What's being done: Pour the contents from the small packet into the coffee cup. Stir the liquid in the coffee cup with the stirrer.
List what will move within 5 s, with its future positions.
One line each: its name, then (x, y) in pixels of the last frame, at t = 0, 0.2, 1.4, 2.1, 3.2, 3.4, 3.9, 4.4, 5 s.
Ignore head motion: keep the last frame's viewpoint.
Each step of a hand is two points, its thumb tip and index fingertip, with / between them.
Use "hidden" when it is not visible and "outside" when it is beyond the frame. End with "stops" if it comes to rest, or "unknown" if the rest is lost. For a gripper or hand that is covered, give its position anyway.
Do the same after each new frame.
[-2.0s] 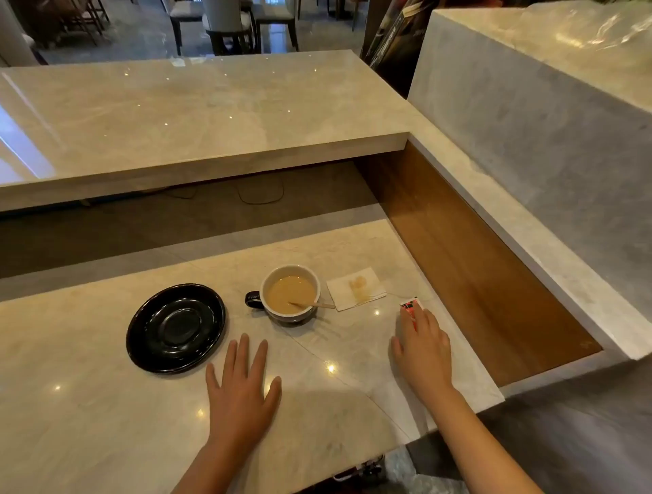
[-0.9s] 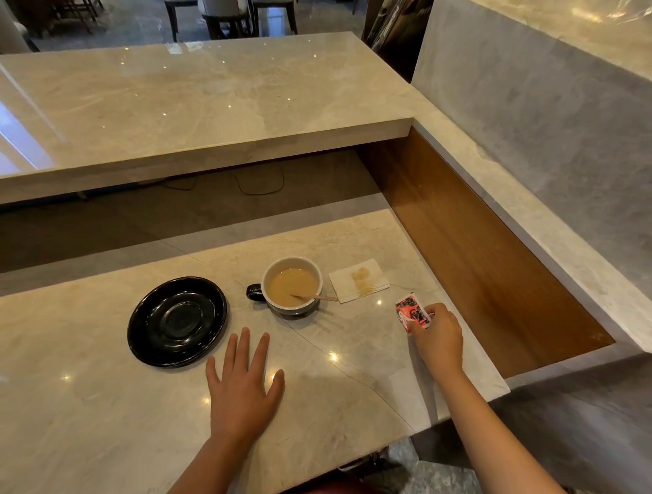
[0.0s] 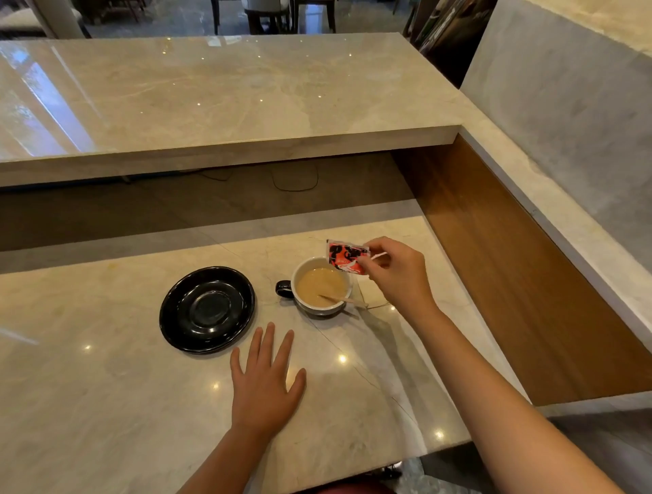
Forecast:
small red and black packet: (347, 257) (335, 258) (376, 261) (457, 321) (447, 321) stops
wooden stirrer: (341, 300) (341, 300) (341, 300) (341, 300) (341, 300) (341, 300) (335, 293) (349, 279) (326, 285)
right hand: (360, 258)/(360, 251) (349, 256)/(348, 249) (382, 272)/(385, 268) (465, 331)/(468, 329) (441, 342)/(440, 323) (414, 323)/(415, 307) (347, 291)/(345, 289) (358, 275)/(351, 273) (337, 271)/(327, 277)

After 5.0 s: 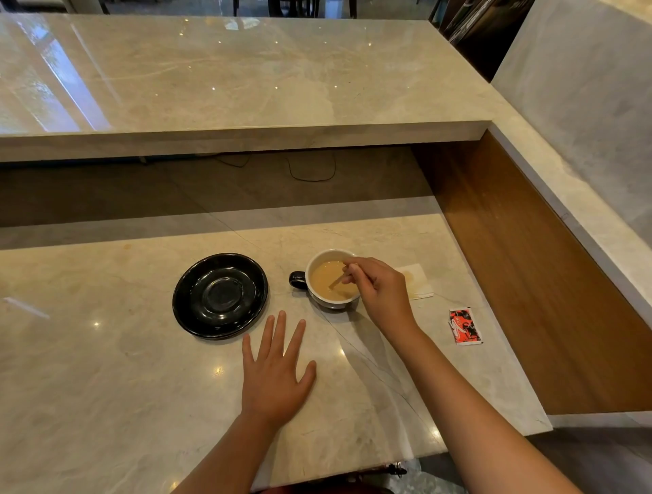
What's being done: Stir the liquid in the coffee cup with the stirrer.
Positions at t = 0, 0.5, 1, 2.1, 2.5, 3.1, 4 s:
wooden stirrer: (341, 278) (367, 281) (342, 271) (360, 267) (355, 289) (364, 276) (384, 279)
right hand: (354, 265)/(343, 271) (384, 277)/(376, 280) (357, 267)/(349, 268) (378, 264)/(370, 265) (370, 280)/(361, 283) (376, 271)/(370, 276) (424, 275)/(409, 274)

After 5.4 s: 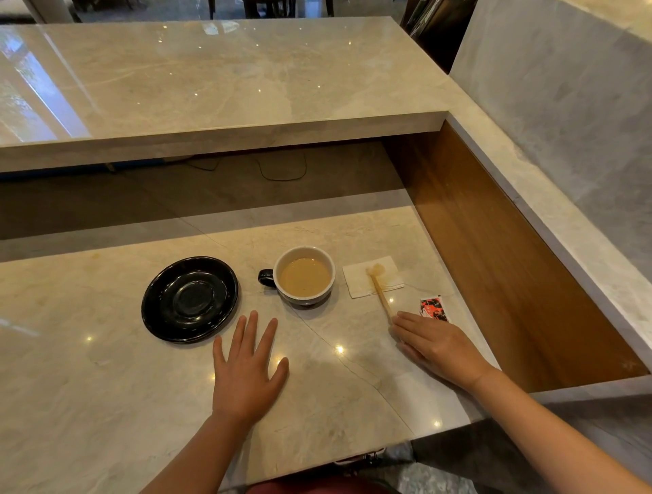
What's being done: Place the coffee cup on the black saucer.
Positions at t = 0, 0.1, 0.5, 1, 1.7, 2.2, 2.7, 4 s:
black and white coffee cup: (304, 276) (304, 276) (304, 276) (304, 276) (296, 278) (266, 269) (192, 268) (176, 288)
right hand: (401, 340)/(391, 326) (400, 342)/(391, 328) (397, 336)/(388, 324) (309, 296)/(312, 250) (294, 306)/(282, 250) (260, 297)/(254, 240) (189, 299)/(176, 246) (180, 316)/(168, 261)

